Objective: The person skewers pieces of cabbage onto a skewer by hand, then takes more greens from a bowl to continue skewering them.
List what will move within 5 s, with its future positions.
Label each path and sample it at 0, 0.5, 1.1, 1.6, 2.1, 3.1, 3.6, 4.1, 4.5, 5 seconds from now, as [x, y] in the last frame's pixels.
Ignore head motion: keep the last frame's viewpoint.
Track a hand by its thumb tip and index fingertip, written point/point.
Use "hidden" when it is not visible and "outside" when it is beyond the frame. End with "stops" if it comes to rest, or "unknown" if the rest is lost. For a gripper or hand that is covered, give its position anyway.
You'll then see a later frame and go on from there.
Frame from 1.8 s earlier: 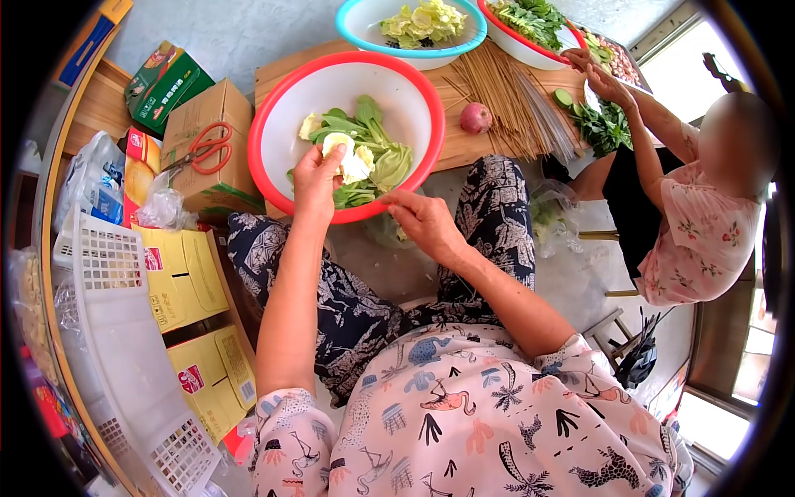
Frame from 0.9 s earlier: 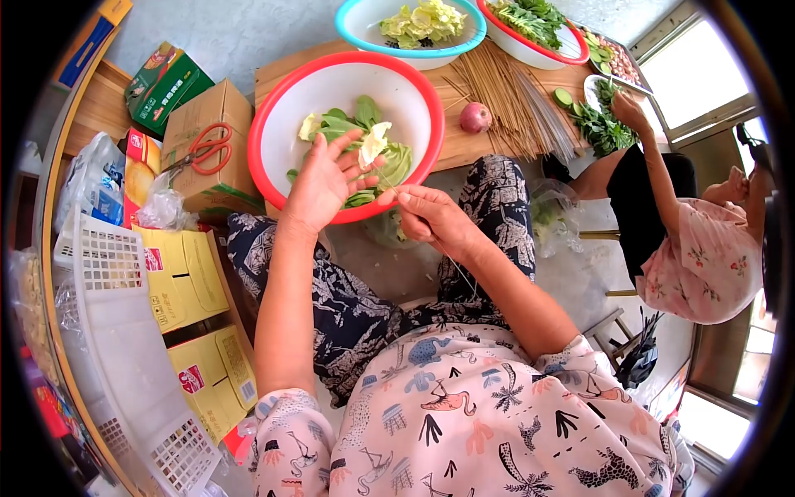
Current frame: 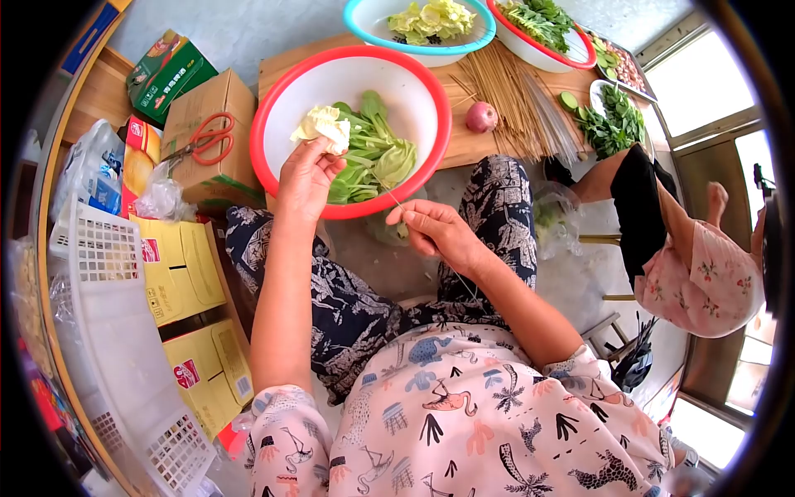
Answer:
metal skewer with cabbage leaves: [330, 130] [340, 134] [343, 136] [345, 140] [346, 144] [353, 154] [356, 154] [356, 153] [356, 156] [356, 161]
left hand: [322, 139]/[326, 133] [341, 144]/[341, 132] [342, 145]/[343, 132] [346, 152]/[349, 139] [348, 155]/[350, 146] [344, 148]/[347, 138] [349, 149]/[350, 137] [348, 150]/[350, 138] [333, 141]/[347, 139] [333, 143]/[346, 143]
right hand: [407, 215]/[391, 225] [400, 202]/[383, 211] [393, 203]/[378, 210] [393, 203]/[380, 209] [390, 200]/[379, 208] [381, 194]/[365, 191] [381, 196]/[364, 192] [379, 191]/[365, 194] stops

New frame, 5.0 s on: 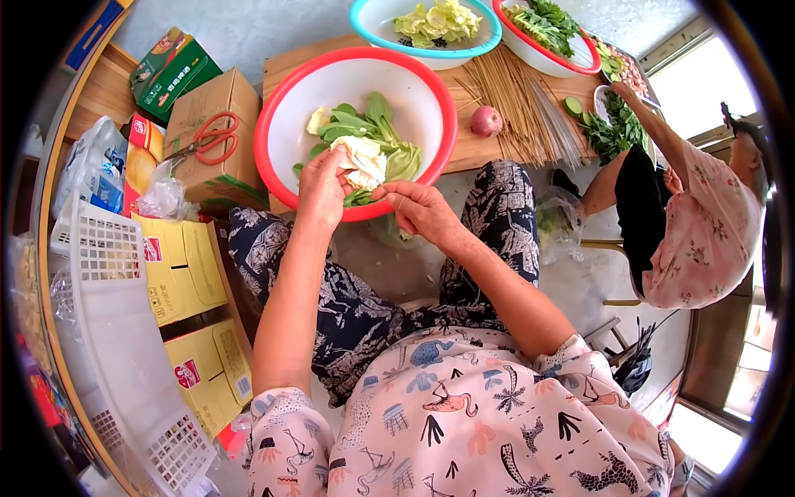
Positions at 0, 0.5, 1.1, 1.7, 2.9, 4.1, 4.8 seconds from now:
metal skewer with cabbage leaves: [363, 164] [363, 165] [364, 166] [364, 166] [365, 168] [348, 156] [413, 85]
left hand: [339, 145]/[352, 145] [340, 146]/[353, 146] [341, 148]/[356, 148] [343, 149]/[358, 149] [354, 153]/[357, 148] [357, 154]/[358, 150] [302, 144]/[306, 139]
right hand: [389, 197]/[376, 200] [388, 194]/[377, 201] [390, 193]/[379, 201] [384, 192]/[377, 205] [384, 195]/[374, 202] [380, 194]/[369, 201] [443, 129]/[429, 134]

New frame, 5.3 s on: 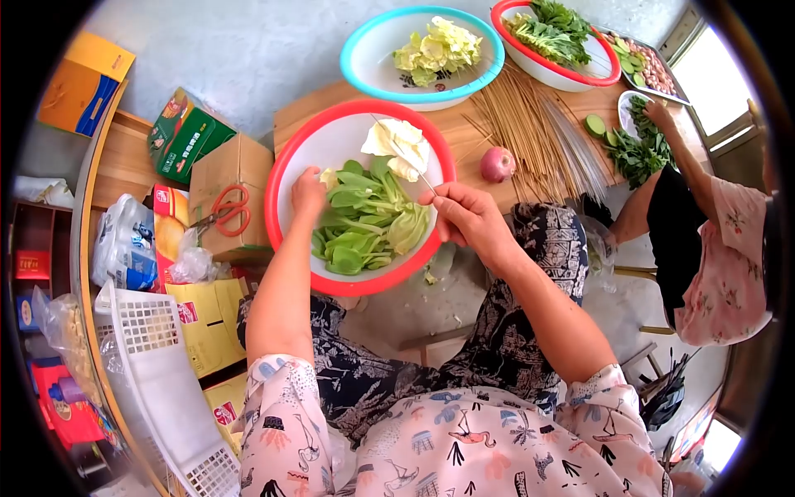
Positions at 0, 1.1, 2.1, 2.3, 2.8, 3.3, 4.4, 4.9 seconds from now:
metal skewer with cabbage leaves: [397, 149] [384, 156] [377, 160] [377, 164] [372, 259] [371, 248] [367, 252] [361, 257]
small pale cabbage piece: [328, 179] [374, 215] [376, 219] [374, 223] [324, 216] [320, 211] [340, 203] [330, 205]
left hand: [318, 182]/[316, 171] [368, 204]/[369, 199] [362, 217]/[366, 215] [373, 228]/[374, 221] [328, 215]/[327, 208] [319, 212]/[321, 200] [327, 210]/[334, 205] [321, 210]/[328, 205]
right hand: [439, 199]/[424, 205] [393, 229]/[397, 210] [385, 224]/[390, 209] [387, 225]/[391, 214] [412, 295]/[405, 298] [409, 290]/[397, 295] [405, 291]/[396, 295] [398, 297]/[390, 302]

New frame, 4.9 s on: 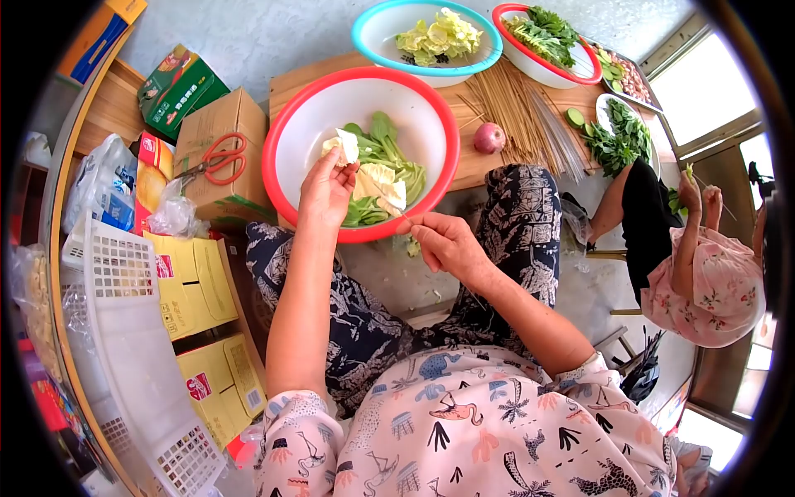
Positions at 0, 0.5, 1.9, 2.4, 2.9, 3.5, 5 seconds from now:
metal skewer with cabbage leaves: [380, 189] [378, 189] [365, 183] [365, 174] [360, 174] [350, 174] [348, 168]
small pale cabbage piece: [343, 148] [342, 146] [338, 145] [347, 149] [337, 147] [327, 146] [327, 142]
right hand: [416, 230]/[405, 236] [414, 230]/[402, 238] [397, 225]/[381, 232] [392, 214]/[376, 219] [388, 216]/[373, 220] [394, 232]/[383, 233] [401, 230]/[391, 232]

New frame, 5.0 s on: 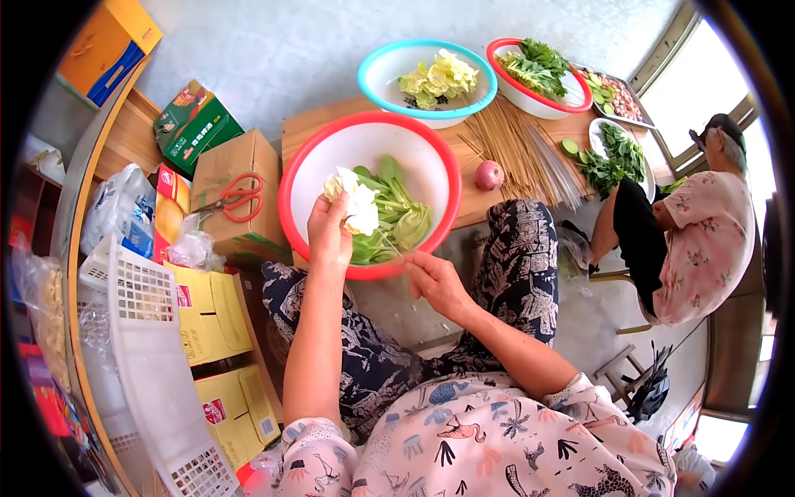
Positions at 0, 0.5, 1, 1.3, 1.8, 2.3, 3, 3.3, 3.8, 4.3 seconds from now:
metal skewer with cabbage leaves: [360, 210] [359, 208] [358, 207] [351, 205] [391, 140] [460, 68] stops
small pale cabbage piece: [340, 185] [338, 184] [338, 183] [332, 183] [376, 121] [449, 56] stops
left hand: [344, 194]/[345, 183] [344, 194]/[341, 186] [339, 195]/[340, 185] [326, 193]/[330, 184] [322, 196]/[333, 193] [338, 195]/[347, 193] unknown
right hand: [410, 266]/[401, 268] [408, 265]/[396, 268] [407, 261]/[397, 266] [414, 266]/[406, 264] [464, 201]/[454, 200] [501, 116]/[493, 114] [488, 81]/[488, 74] [500, 88]/[501, 82] [516, 149]/[511, 143] [505, 184]/[507, 187]

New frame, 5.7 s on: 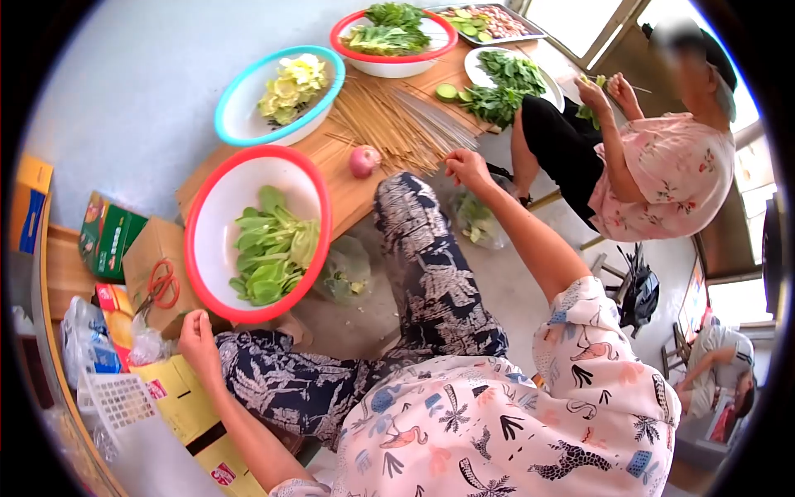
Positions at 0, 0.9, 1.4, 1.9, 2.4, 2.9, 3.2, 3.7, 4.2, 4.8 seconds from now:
bare metal skewer: hidden hidden hidden hidden hidden [445, 150] [462, 169] [346, 314] [353, 290] [356, 244]
left hand: [201, 316]/[201, 315] [208, 312]/[206, 314] [208, 313]/[206, 312] [209, 314]/[206, 315] [282, 294]/[253, 276] [300, 299]/[287, 286] [294, 296]/[285, 285] [240, 286]/[251, 270] [247, 247]/[264, 234] [283, 255]/[284, 234]
right hand: [448, 162]/[444, 163] [455, 145]/[456, 146] [458, 151]/[456, 149] [451, 150]/[454, 149] [454, 150]/[453, 151] [452, 159]/[456, 164] [479, 182]/[479, 186] [404, 317]/[402, 319] [303, 270]/[303, 282] [319, 204]/[316, 216]

